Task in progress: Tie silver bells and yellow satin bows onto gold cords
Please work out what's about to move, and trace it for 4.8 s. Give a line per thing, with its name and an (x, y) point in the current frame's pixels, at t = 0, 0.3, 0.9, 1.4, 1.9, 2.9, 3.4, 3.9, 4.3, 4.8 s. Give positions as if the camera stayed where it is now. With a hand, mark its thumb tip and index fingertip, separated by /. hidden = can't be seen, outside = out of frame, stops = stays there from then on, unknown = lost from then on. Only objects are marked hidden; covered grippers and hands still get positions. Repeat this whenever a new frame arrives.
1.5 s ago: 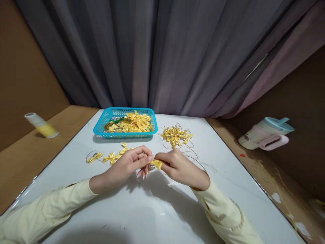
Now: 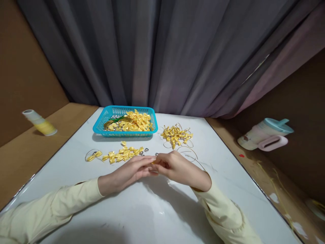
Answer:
yellow satin bow with silver bell: (153, 165) (156, 165) (156, 178) (156, 198) (156, 197) (156, 195) (155, 191) (156, 186) stops
gold cord: hidden (175, 160) (175, 160) (175, 160) (175, 160) (173, 159) (175, 161) (178, 162) (166, 155) (160, 156)
needle with thin yellow thread: hidden (165, 152) (170, 147) (162, 158) (160, 166) stops
left hand: (155, 159)/(160, 164) (156, 161)/(161, 164) (152, 174)/(158, 166) (154, 194)/(161, 198) (157, 194)/(160, 197) (157, 195)/(160, 197) (154, 192)/(160, 193) (157, 167)/(167, 165) (163, 162)/(159, 157) (161, 153)/(157, 149)
right hand: (156, 166)/(156, 169) (171, 147)/(170, 152) (179, 124)/(181, 126) (171, 117)/(171, 117) (162, 127)/(159, 124) (180, 157)/(174, 157) (178, 156)/(179, 159) (176, 148)/(175, 146) (165, 159)/(164, 155) (165, 160)/(162, 156)

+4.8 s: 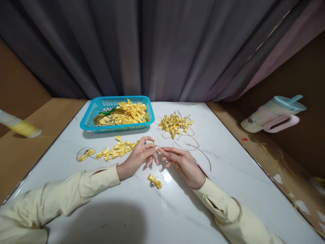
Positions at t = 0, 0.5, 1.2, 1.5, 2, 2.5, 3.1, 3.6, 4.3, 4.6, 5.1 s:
gold cord: (158, 150) (162, 151) (162, 157) (165, 166) (165, 174) (165, 177) (163, 176) (163, 169) (164, 169) (162, 175) (162, 173)
left hand: (160, 146)/(155, 142) (159, 148)/(157, 150) (160, 154)/(159, 157) (163, 167)/(161, 167) (163, 175)/(160, 176) (162, 179)/(159, 180) (161, 178)/(158, 179) (162, 166)/(159, 172) (163, 169)/(158, 175) (162, 173)/(158, 180) (161, 173)/(158, 179)
right hand: (164, 153)/(161, 149) (168, 150)/(166, 149) (169, 163)/(166, 165) (170, 169)/(168, 167) (169, 178)/(169, 177) (170, 182)/(166, 179) (168, 181)/(163, 179) (167, 171)/(163, 172) (165, 173)/(162, 175) stops

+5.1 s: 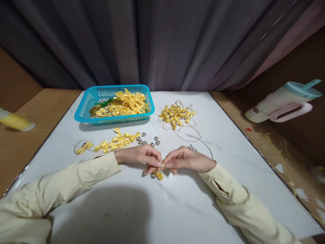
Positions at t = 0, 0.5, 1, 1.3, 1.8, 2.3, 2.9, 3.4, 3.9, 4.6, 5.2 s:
yellow satin bow with silver bell: (157, 175) (157, 175) (157, 175) (157, 175) (157, 175) (157, 175) (157, 175) (156, 178) (155, 180) (156, 179) (160, 165)
gold cord: (164, 165) (164, 166) (164, 166) (164, 164) (165, 164) (163, 165) (167, 165) (173, 178) (173, 183) (164, 188) (166, 180)
left hand: (162, 165)/(159, 171) (161, 168)/(157, 172) (162, 167)/(158, 171) (163, 164)/(159, 169) (163, 165)/(158, 169) (162, 167)/(157, 170) (166, 161)/(165, 158) (162, 172)/(152, 172) (160, 171)/(147, 177) (157, 184)/(149, 179) (160, 171)/(155, 171)
right hand: (167, 167)/(162, 170) (169, 169)/(162, 169) (168, 170)/(162, 169) (166, 168)/(161, 168) (168, 169)/(162, 168) (166, 166)/(162, 170) (177, 165)/(168, 167) (180, 177)/(176, 182) (182, 180)/(175, 182) (167, 185)/(165, 188) (174, 181)/(172, 186)

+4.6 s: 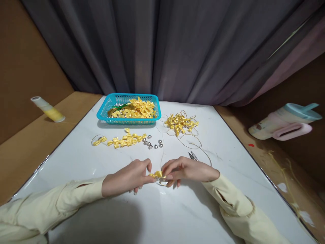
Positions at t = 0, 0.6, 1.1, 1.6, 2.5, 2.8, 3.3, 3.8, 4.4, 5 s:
yellow satin bow with silver bell: (157, 175) (161, 162) (167, 150) (168, 147) (169, 153) (168, 145) (169, 149) (169, 152) stops
gold cord: (162, 181) (165, 172) (167, 155) (169, 150) (171, 155) (170, 150) (176, 151) (171, 156) (170, 156) (172, 158)
left hand: (157, 178)/(150, 174) (161, 166)/(156, 166) (167, 152)/(165, 155) (168, 140)/(163, 149) (173, 147)/(164, 160) (168, 141)/(166, 152) (169, 145)/(165, 157) (169, 149)/(163, 157) (169, 151)/(166, 158) (170, 152)/(168, 159)
right hand: (166, 178)/(164, 182) (171, 173)/(170, 179) (170, 156)/(166, 161) (173, 149)/(169, 154) (176, 150)/(171, 156) (175, 148)/(171, 154) (176, 145)/(173, 151) (173, 154)/(171, 160) (173, 151)/(173, 159) (174, 152)/(174, 160)

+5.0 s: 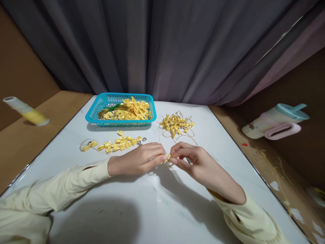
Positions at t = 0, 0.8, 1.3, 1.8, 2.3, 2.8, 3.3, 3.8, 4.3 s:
yellow satin bow with silver bell: (167, 159) (169, 159) (171, 168) (170, 167) (170, 160) (169, 157) (170, 158) (170, 168) (170, 171)
gold cord: (169, 165) (169, 166) (164, 175) (162, 172) (172, 167) hidden hidden hidden hidden
left hand: (166, 158)/(164, 165) (166, 159)/(162, 167) (168, 167)/(163, 173) (168, 166)/(164, 172) (168, 159)/(164, 166) (168, 157)/(165, 164) (168, 158)/(164, 166) (168, 167)/(164, 174) (168, 171)/(162, 179)
right hand: (170, 158)/(171, 167) (176, 153)/(172, 153) (166, 160)/(164, 167) (175, 150)/(173, 145) (176, 161)/(169, 160) (175, 157)/(170, 158) (177, 157)/(172, 157) (163, 167)/(160, 170) (171, 147)/(165, 140)

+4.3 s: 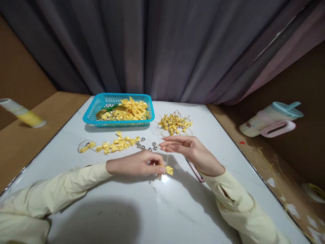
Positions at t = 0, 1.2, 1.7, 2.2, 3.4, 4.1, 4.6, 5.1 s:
yellow satin bow with silver bell: (168, 170) (149, 130) (147, 126) (151, 124) (155, 130) (151, 126) (154, 128) (165, 145)
needle with thin yellow thread: (167, 160) hidden hidden (207, 151) (213, 125) (227, 123) (210, 132) (179, 147)
left hand: (166, 170)/(161, 178) (149, 130)/(148, 135) (146, 125)/(145, 131) (150, 124)/(149, 131) (152, 137)/(152, 140) (148, 133)/(149, 136) (151, 136)/(151, 140) (159, 148)/(159, 155)

